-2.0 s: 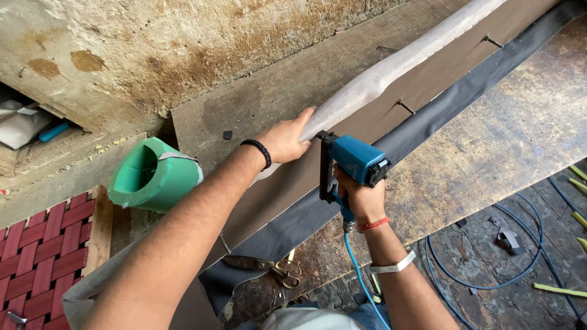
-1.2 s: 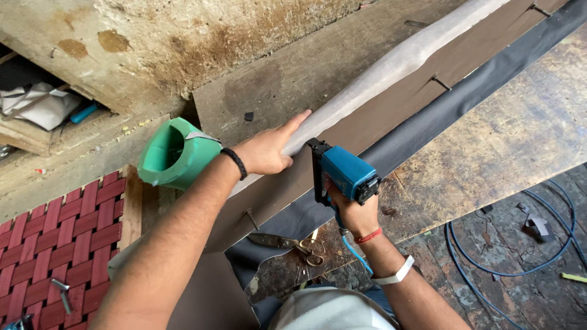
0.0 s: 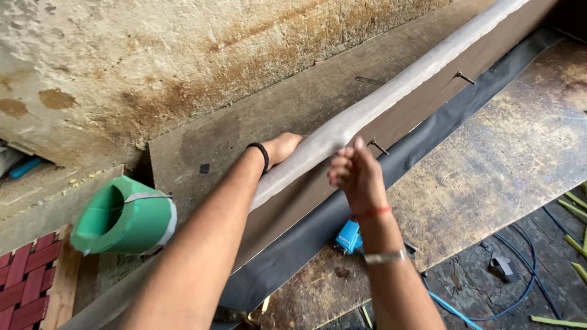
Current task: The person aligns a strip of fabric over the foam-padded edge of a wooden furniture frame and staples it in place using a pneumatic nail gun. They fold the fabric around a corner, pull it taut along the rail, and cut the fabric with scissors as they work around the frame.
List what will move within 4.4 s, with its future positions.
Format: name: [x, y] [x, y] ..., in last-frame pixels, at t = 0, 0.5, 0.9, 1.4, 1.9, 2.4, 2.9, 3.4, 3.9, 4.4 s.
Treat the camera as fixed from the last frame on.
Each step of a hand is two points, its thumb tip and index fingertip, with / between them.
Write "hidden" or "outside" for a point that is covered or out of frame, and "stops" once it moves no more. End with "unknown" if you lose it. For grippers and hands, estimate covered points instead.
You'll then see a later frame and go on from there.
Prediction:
blue pneumatic staple gun: [353, 238] [353, 238] [353, 238] [369, 244] [383, 198] [368, 195] [336, 216] [356, 220] [423, 199] [423, 199]
left hand: [305, 139]/[311, 152] [319, 141]/[325, 129] [331, 160]/[321, 116] [332, 150]/[327, 120] [326, 148]/[316, 127] [311, 162]/[313, 122] [268, 193]/[284, 147] [277, 156]/[276, 150] [340, 106]/[343, 122] [365, 126]/[368, 95]
right hand: [361, 147]/[345, 160] [363, 146]/[349, 162] [350, 147]/[347, 163] [356, 257]/[367, 225] [358, 198]/[362, 192] [340, 186]/[342, 185] [310, 209]/[310, 207] [347, 228]/[357, 217] [379, 110]/[366, 127] [377, 129]/[366, 133]

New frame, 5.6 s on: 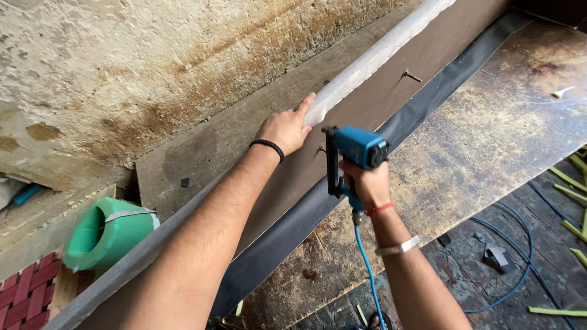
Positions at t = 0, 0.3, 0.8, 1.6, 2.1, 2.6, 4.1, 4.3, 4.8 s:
blue pneumatic staple gun: [354, 156] [352, 136] [334, 152] [306, 172] [325, 158] [372, 201] [330, 215] stops
left hand: [309, 129]/[312, 93] [305, 131]/[308, 93] [297, 135]/[306, 93] [293, 113]/[306, 96] [292, 109]/[305, 95] [304, 107]/[299, 101] [324, 130]/[320, 122] [322, 126]/[314, 110] [283, 145]/[270, 109]
right hand: [343, 167]/[344, 153] [336, 146]/[337, 141] [319, 160]/[321, 157] [297, 184]/[299, 178] [312, 165]/[315, 166] [362, 215]/[363, 194] [322, 102]/[323, 101] [312, 105]/[310, 107] [286, 93]/[296, 90]

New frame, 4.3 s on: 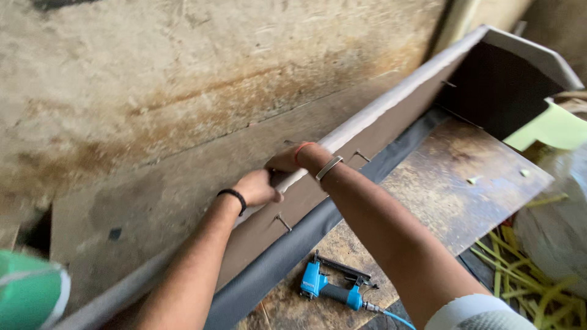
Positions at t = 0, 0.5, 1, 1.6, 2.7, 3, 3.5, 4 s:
large brass-handled scissors: outside outside outside outside outside outside [112, 217] [161, 219]
left hand: [281, 199]/[275, 181] [241, 217]/[233, 183] outside outside outside outside [123, 225]/[121, 220] [164, 230]/[163, 221]
right hand: [273, 175]/[270, 175] [249, 162]/[259, 158] [260, 161]/[254, 162] [99, 284]/[130, 246] [89, 300]/[70, 270] [129, 277]/[112, 268] [181, 232]/[196, 224] [190, 238]/[205, 238]

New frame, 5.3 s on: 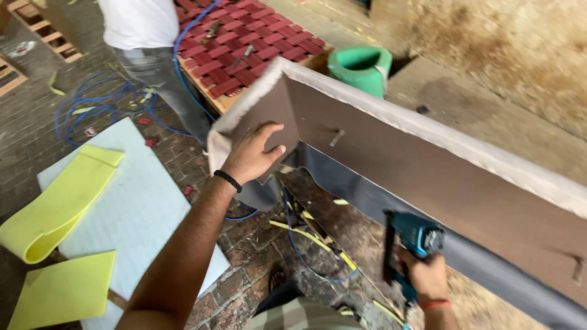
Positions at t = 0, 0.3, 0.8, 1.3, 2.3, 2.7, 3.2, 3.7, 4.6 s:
blue pneumatic staple gun: [411, 246] [317, 153] [307, 132] [288, 141] [270, 157] [296, 140] [304, 123] [282, 114] [307, 163]
left hand: [282, 149]/[278, 127] [261, 115]/[252, 86] [261, 134]/[263, 97] [245, 146]/[241, 122] [237, 159]/[237, 119] [239, 158]/[236, 118] [268, 131]/[265, 97] [263, 128]/[276, 92] [264, 136]/[278, 100]
right hand: [397, 250]/[400, 253] [311, 167]/[312, 153] [303, 146]/[302, 139] [285, 157]/[284, 141] [265, 173]/[266, 161] [292, 155]/[291, 143] [293, 141]/[300, 131] [278, 133]/[295, 113] [299, 181]/[314, 171]

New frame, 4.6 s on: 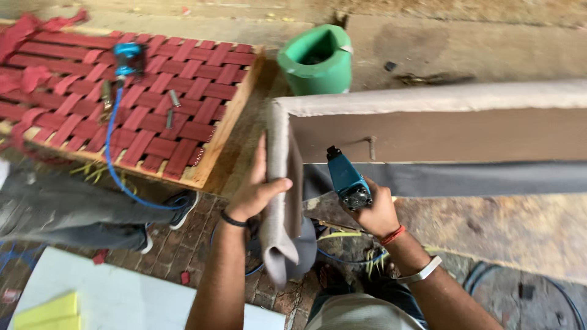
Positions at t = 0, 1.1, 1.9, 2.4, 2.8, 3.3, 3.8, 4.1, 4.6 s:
blue pneumatic staple gun: [348, 182] outside outside outside outside outside stops
brown furniture frame with grey fabric cover: [514, 136] [514, 136] [514, 136] [514, 136] [514, 136] [514, 136] outside [578, 133] [575, 135]
left hand: [286, 183]/[264, 133] [572, 306]/[585, 270] outside outside outside outside outside outside outside
right hand: [343, 202]/[348, 182] outside outside outside outside outside outside outside outside

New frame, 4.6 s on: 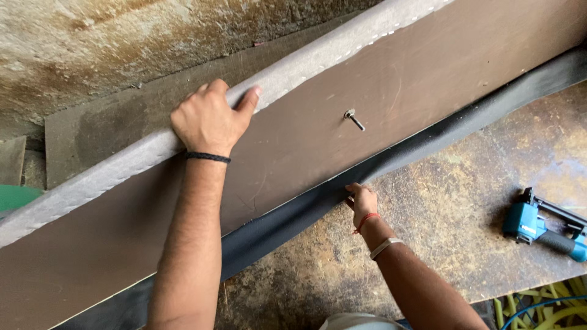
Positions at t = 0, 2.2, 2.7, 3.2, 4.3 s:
brown furniture frame with grey fabric cover: [298, 142] hidden hidden [298, 100] [314, 216]

